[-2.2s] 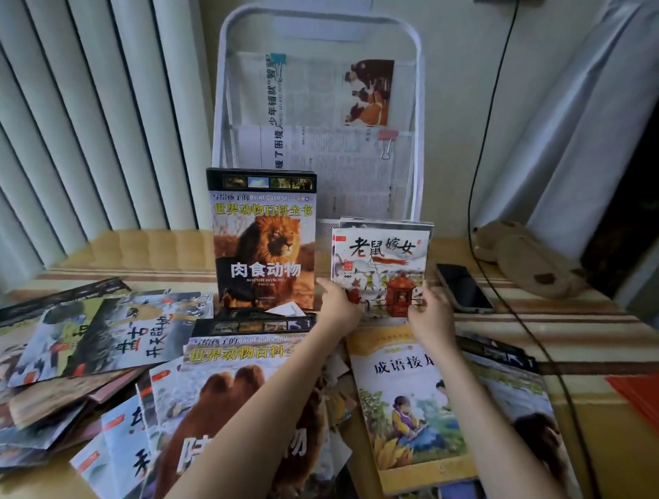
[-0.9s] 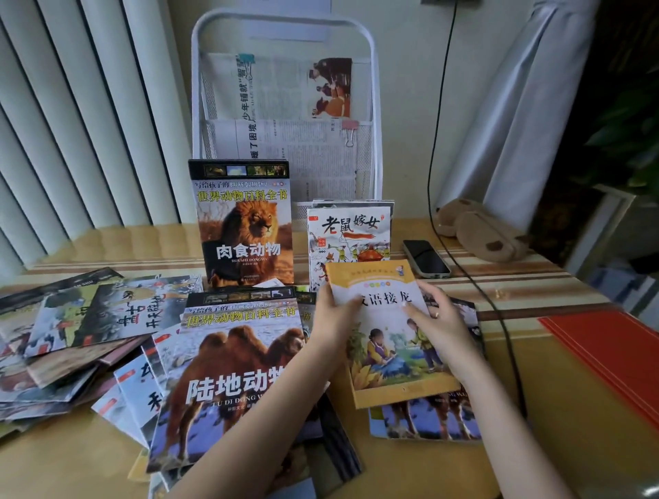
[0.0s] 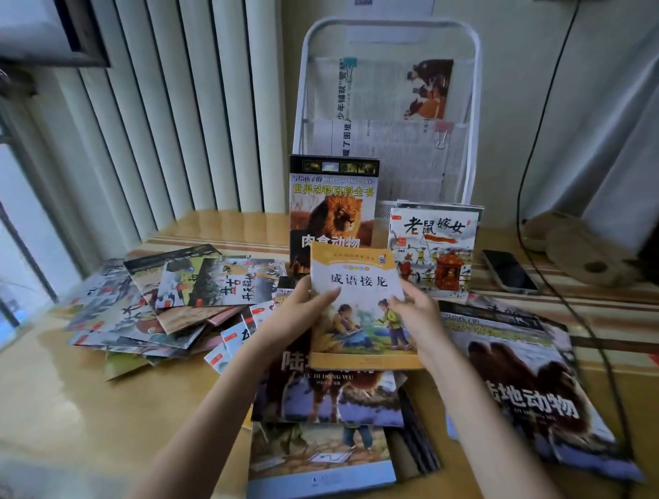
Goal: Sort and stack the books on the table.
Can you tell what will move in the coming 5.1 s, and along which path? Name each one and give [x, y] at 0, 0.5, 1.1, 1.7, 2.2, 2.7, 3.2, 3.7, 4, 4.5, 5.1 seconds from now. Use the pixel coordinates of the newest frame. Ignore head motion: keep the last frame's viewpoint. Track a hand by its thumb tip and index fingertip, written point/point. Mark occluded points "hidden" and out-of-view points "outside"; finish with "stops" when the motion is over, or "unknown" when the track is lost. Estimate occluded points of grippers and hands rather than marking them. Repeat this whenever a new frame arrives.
yellow idiom book 成语接龙: [360, 307] [406, 313] [398, 327] [402, 331] [402, 331] [402, 331] [402, 331] [402, 331] [402, 331] [404, 373] [402, 367]
camel cover book 陆地动物: [525, 386] [513, 383] [530, 381] [535, 357] [526, 360] [513, 392] [513, 392] [513, 392] [513, 392] [530, 396] [529, 399]
purple picture book 牛郎织女: hidden hidden [517, 302] [539, 264] [461, 309] [417, 268] [442, 234] [438, 244] stops
picture book 高山流水: hidden hidden hidden hidden hidden hidden [462, 343] [462, 343] [462, 343] [462, 343] [500, 347]
left hand: [341, 289]/[331, 281] [376, 302]/[372, 274] [475, 359]/[447, 330] [479, 327]/[469, 327] [444, 313]/[441, 292] [353, 278]/[367, 265] [409, 251]/[382, 196] [395, 278]/[370, 241] [381, 292]/[385, 267] [418, 309]/[418, 298] [469, 317]/[460, 300]
right hand: [392, 299]/[396, 279] [473, 342]/[529, 315] [521, 346]/[581, 325] [562, 321]/[586, 313] [579, 332]/[601, 317] [472, 281]/[479, 274] [471, 253]/[476, 236] [454, 285]/[477, 248] [475, 283]/[474, 283] [536, 285]/[511, 292] [529, 285]/[512, 295]

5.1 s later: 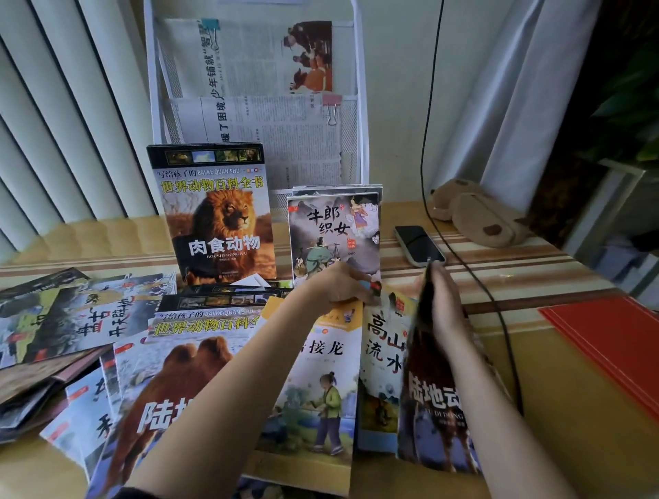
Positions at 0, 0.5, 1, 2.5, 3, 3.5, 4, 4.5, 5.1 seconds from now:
camel cover book 陆地动物: [438, 381] [426, 365] [429, 392] [457, 419] [443, 414] [259, 281] [187, 210] [166, 214] [58, 242]
camel cover book 陆地动物: [185, 396] [185, 396] [185, 396] [185, 396] [185, 396] [185, 396] [185, 396] [185, 396] [176, 420]
picture book 高山流水: [389, 350] [363, 280] [366, 259] [331, 240] [323, 243] stops
left hand: [376, 307]/[369, 287] [345, 259]/[347, 243] [326, 235]/[321, 218] [360, 233]/[350, 259] [393, 256]/[389, 275] [252, 225]/[243, 215] [205, 252]/[157, 218] [183, 259]/[144, 217] [174, 326]/[153, 307]
right hand: [430, 262]/[416, 275] [396, 262]/[391, 239] [395, 252]/[414, 247] [441, 282]/[441, 319] [412, 258]/[417, 294] [312, 246]/[338, 231] [253, 233]/[273, 219] [264, 237]/[273, 214] [246, 328]/[268, 295]

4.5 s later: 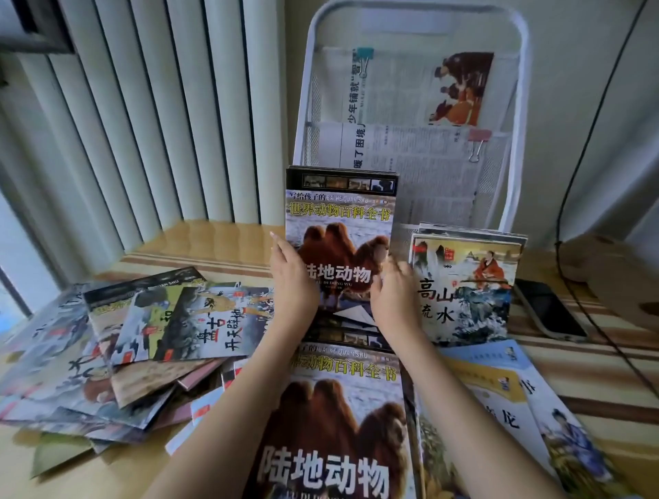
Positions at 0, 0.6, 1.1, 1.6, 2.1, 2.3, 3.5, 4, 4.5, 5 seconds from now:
camel cover book 陆地动物: [338, 252] [353, 328] [353, 328] [353, 328] [353, 328] [353, 328] hidden hidden hidden hidden
camel cover book 陆地动物: [332, 437] [326, 445] [314, 385] [373, 345] [413, 231] [371, 226] [336, 254] [337, 269] stops
bunch of picture books topped by 八仙过海: hidden hidden hidden [286, 436] [326, 400] [328, 407] [317, 417] [303, 439] [300, 456] [289, 456]
left hand: [296, 280]/[270, 233] [291, 358]/[271, 330] [284, 315]/[267, 296] [268, 325]/[264, 332] [342, 314]/[333, 303] [346, 315]/[337, 294] [287, 298]/[286, 309] [193, 413]/[192, 393] [189, 451]/[194, 445] [254, 474]/[217, 417]
right hand: [380, 272]/[390, 248] [364, 377]/[383, 341] [372, 344]/[411, 307] [426, 316]/[429, 313] [455, 233]/[463, 240] [412, 222]/[415, 229] [330, 314]/[337, 306] [318, 407]/[330, 344] [319, 432]/[340, 365] [311, 425]/[333, 369]

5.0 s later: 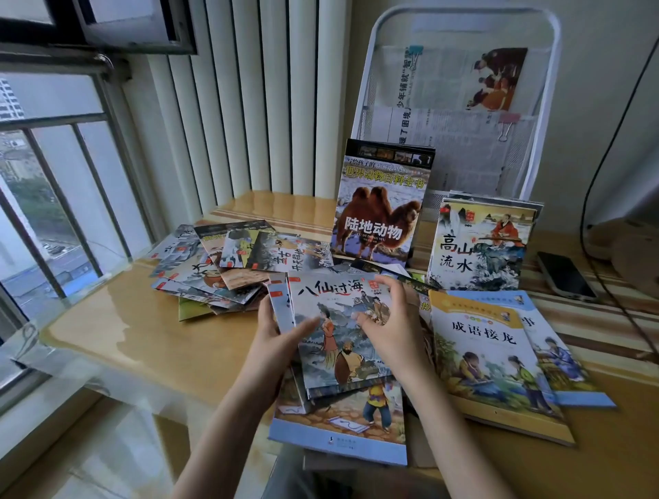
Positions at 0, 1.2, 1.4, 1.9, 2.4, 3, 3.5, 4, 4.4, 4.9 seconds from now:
bunch of picture books topped by 八仙过海: [338, 331] [350, 236] [351, 216] [330, 200] [289, 186] [374, 200] [439, 224] [482, 238] [477, 252] [483, 239]
blue idiom book 成语接龙: [342, 412] [326, 325] [326, 321] [323, 313] [362, 316] [370, 320] stops
left hand: [320, 319]/[295, 293] [316, 202]/[314, 198] [315, 181]/[309, 179] [295, 168]/[289, 169] [248, 167]/[250, 174] [347, 196]/[329, 163] [422, 222]/[401, 198] [461, 238]/[448, 222] [458, 275]/[428, 220] [443, 266]/[424, 226]
right hand: [355, 310]/[373, 277] [381, 207]/[392, 199] [379, 186]/[395, 178] [378, 215]/[383, 215] [384, 301]/[390, 275] [396, 215]/[404, 201] [452, 233]/[468, 228] [488, 295]/[503, 304] [486, 271]/[528, 263] [486, 268]/[524, 262]

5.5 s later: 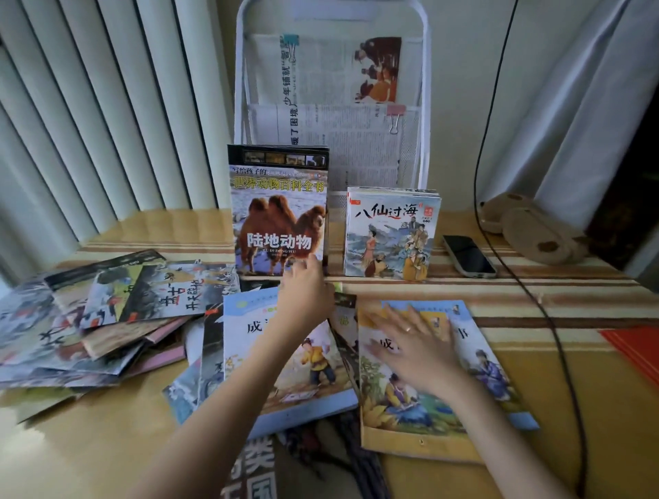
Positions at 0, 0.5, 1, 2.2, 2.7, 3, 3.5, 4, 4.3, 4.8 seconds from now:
blue idiom book 成语接龙: [288, 358] [290, 354] [443, 375] [446, 368] stops
picture book 沉香救母: [212, 350] [212, 350] [212, 350] [399, 225] [392, 236] stops
woodpecker cover book 鸟类王国: [309, 458] [309, 458] [309, 458] [309, 458] [309, 458] [309, 458] [279, 407] [234, 272] [271, 183] [270, 202]
left hand: [323, 282]/[310, 255] [260, 296]/[247, 280] [406, 360]/[375, 317] [350, 249]/[347, 195] [357, 265]/[348, 219] [326, 260]/[332, 228] [248, 311]/[226, 295] [225, 238]/[220, 243] [243, 176]/[236, 173] [273, 261]/[225, 218]
right hand: [365, 340]/[367, 308] [298, 340]/[314, 298] [431, 323]/[442, 306] [415, 241]/[448, 206] [395, 264]/[431, 225] [362, 264]/[364, 271] [314, 320]/[340, 290] [319, 233]/[338, 213] [335, 200]/[343, 191] [314, 255]/[317, 220]

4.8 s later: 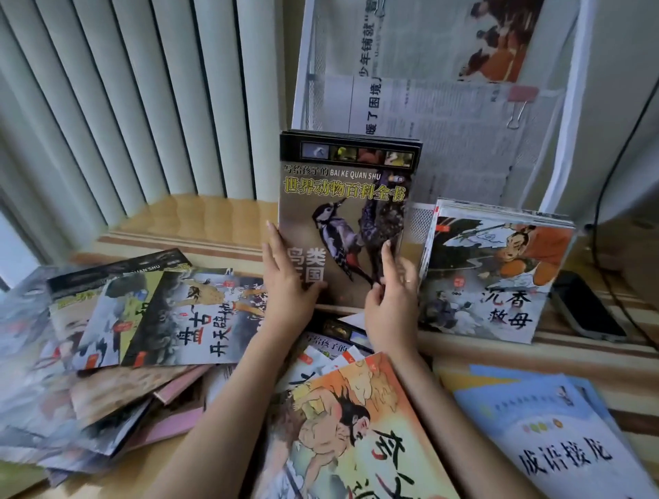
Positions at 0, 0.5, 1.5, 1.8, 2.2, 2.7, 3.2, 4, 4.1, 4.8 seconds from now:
woodpecker cover book 鸟类王国: [345, 224] [381, 275] stops
bunch of picture books topped by 夸父追日: [350, 437] [339, 459] [359, 308] [369, 368] [372, 326] [377, 302] [477, 319] [443, 345] [449, 343] [425, 339]
left hand: [322, 283]/[268, 224] [269, 301]/[253, 271] [303, 379]/[264, 278] [264, 337]/[296, 301] [285, 297]/[277, 324] [396, 383]/[335, 341] [436, 352]/[440, 313] [445, 353]/[454, 347] [483, 391]/[464, 339] [431, 385]/[411, 355]
right hand: [378, 284]/[388, 239] [315, 380]/[341, 330] [385, 371]/[408, 331] [422, 367]/[436, 324] [436, 340]/[473, 315] [445, 358]/[480, 298] [564, 382]/[570, 361] [539, 413]/[528, 352] [544, 429]/[536, 342] [569, 386]/[570, 367]

